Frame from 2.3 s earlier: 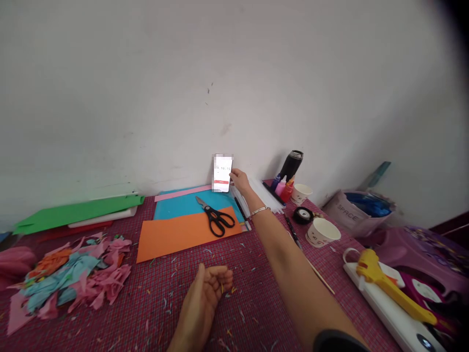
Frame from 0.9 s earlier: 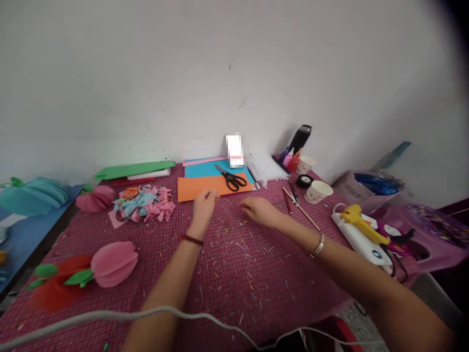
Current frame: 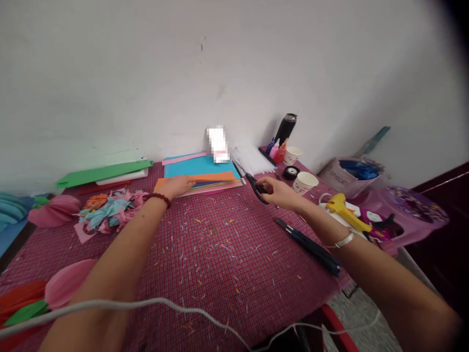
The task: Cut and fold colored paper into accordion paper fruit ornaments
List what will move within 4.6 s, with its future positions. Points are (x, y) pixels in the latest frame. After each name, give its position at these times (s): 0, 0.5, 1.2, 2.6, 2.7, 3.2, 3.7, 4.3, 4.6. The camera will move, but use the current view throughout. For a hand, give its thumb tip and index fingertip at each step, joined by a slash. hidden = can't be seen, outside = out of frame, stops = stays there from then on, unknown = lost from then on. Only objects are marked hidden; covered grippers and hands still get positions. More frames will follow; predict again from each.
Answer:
black-handled scissors: (253, 183) (254, 207) (254, 211) stops
orange paper: (199, 180) (202, 287) (202, 303) (216, 300) (214, 300) (217, 299) (214, 299) stops
left hand: (197, 176)/(195, 178) (191, 313)/(203, 282) (147, 320)/(140, 281) (159, 332)/(147, 306) (157, 334)/(147, 308) (184, 333)/(188, 305) (244, 349)/(240, 299) outside/(173, 326) outside/(179, 337)
right hand: (260, 195)/(256, 187) (262, 219)/(257, 209) (253, 261)/(241, 240) (264, 269)/(257, 250) (264, 269)/(257, 249) (263, 269)/(257, 248) (265, 270)/(259, 245) (241, 327)/(228, 280) (240, 327)/(228, 279)

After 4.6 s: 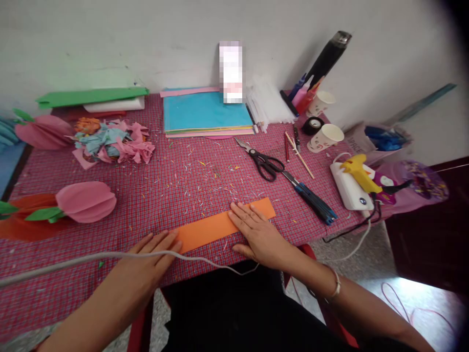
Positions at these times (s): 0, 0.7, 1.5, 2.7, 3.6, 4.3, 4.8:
orange paper: (213, 228) (216, 228) (270, 270) (258, 234) (258, 236) (253, 239) (254, 240)
left hand: (156, 263)/(184, 247) (184, 251)/(187, 244) (250, 300)/(247, 310) (259, 204)/(254, 204) (257, 199)/(259, 191) (259, 203)/(262, 208) (258, 215)/(262, 217)
right hand: (235, 246)/(228, 213) (233, 246)/(228, 216) (262, 291)/(253, 291) (270, 262)/(258, 255) (283, 264)/(272, 245) (267, 259)/(254, 243) (270, 268)/(256, 246)

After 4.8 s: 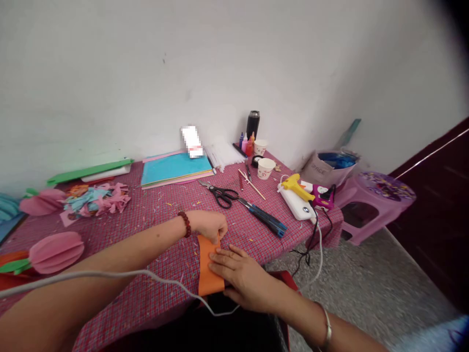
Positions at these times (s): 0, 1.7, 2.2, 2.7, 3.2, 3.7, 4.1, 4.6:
black-handled scissors: (220, 195) (220, 195) (220, 195) (220, 195) (220, 195) (218, 193) (206, 201) (192, 230)
orange paper: (208, 266) (172, 245) (172, 240) (171, 235) (150, 234) (150, 227) (140, 230) (140, 229)
left hand: (213, 241)/(215, 242) (162, 254)/(157, 253) unknown
right hand: (225, 295)/(208, 271) (174, 244)/(179, 241) (176, 239)/(180, 239) (176, 235)/(178, 238) (193, 201)/(197, 208) (223, 198)/(222, 192) (207, 210)/(205, 194) (199, 229)/(185, 232)

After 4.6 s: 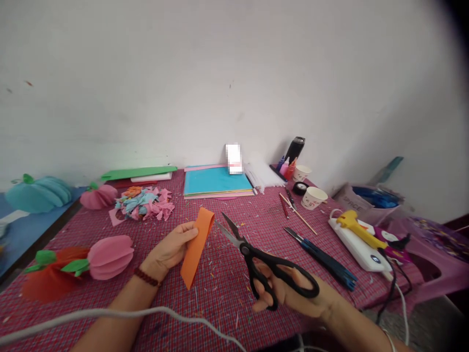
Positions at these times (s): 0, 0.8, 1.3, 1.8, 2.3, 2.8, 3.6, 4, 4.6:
black-handled scissors: (262, 262) (264, 272) (259, 230) (260, 221) stops
orange paper: (197, 246) (212, 262) (205, 252) (216, 250) (219, 253) (218, 249) (229, 215) (217, 223) (234, 241)
left hand: (201, 232)/(206, 230) (216, 249)/(206, 254) (209, 236)/(206, 241) (213, 228)/(213, 238) (216, 228)/(223, 233) unknown
right hand: (279, 265)/(251, 262) (288, 280)/(250, 275) (263, 241)/(255, 224) (220, 233)/(220, 235) (224, 230)/(221, 235) (225, 230)/(222, 234) (232, 220)/(233, 222) (236, 228)/(232, 220) (241, 220)/(237, 225)

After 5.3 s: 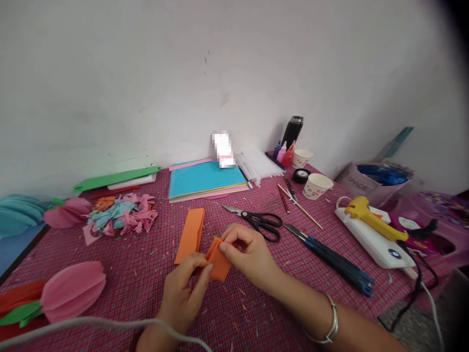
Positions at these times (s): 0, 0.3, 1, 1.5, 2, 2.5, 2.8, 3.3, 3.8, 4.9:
black-handled scissors: (256, 221) (256, 221) (256, 221) (256, 221) (256, 221) (256, 221) (256, 221) (251, 219) (250, 224) (234, 295)
orange paper: (218, 260) (219, 262) (221, 267) (202, 247) (219, 267) (221, 267) (222, 280) (184, 233) (166, 231) (172, 240)
left hand: (208, 265)/(210, 272) (209, 267)/(212, 276) (212, 264)/(215, 265) (204, 253)/(200, 244) (221, 269)/(221, 266) (217, 264)/(214, 275) (221, 272)/(212, 284) (182, 237)/(183, 235) (166, 233)/(169, 227) (168, 241)/(179, 233)
right hand: (222, 244)/(227, 253) (222, 246)/(230, 254) (223, 245)/(227, 244) (214, 259)/(222, 262) (211, 258)/(220, 255) (216, 250)/(223, 253) (217, 252)/(223, 261) (261, 228)/(253, 217) (260, 231)/(250, 221) (264, 301)/(229, 281)

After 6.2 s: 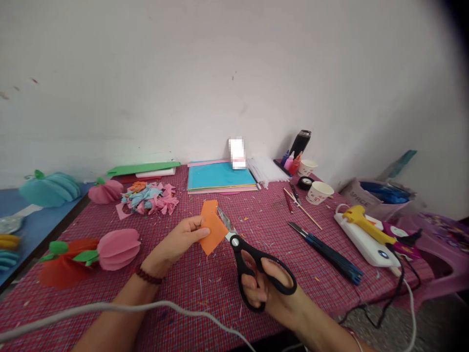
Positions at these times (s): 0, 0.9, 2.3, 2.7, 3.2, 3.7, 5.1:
black-handled scissors: (251, 257) (262, 223) (268, 221) stops
orange paper: (213, 233) (219, 277) stops
orange paper strip piece: (209, 210) (209, 218) (249, 230) (242, 228) (235, 233) (232, 234) (237, 238)
left hand: (213, 231)/(216, 231) (213, 231)/(204, 226) (229, 255)/(241, 255) (229, 238)/(232, 240) (224, 232)/(221, 241) (222, 232)/(219, 242) (229, 241)/(223, 244)
right hand: (263, 260)/(243, 262) (268, 230)/(264, 220) (239, 214)/(234, 217) (233, 221)/(228, 223) (230, 234)/(226, 234) (230, 234)/(224, 235) (232, 232)/(237, 235)

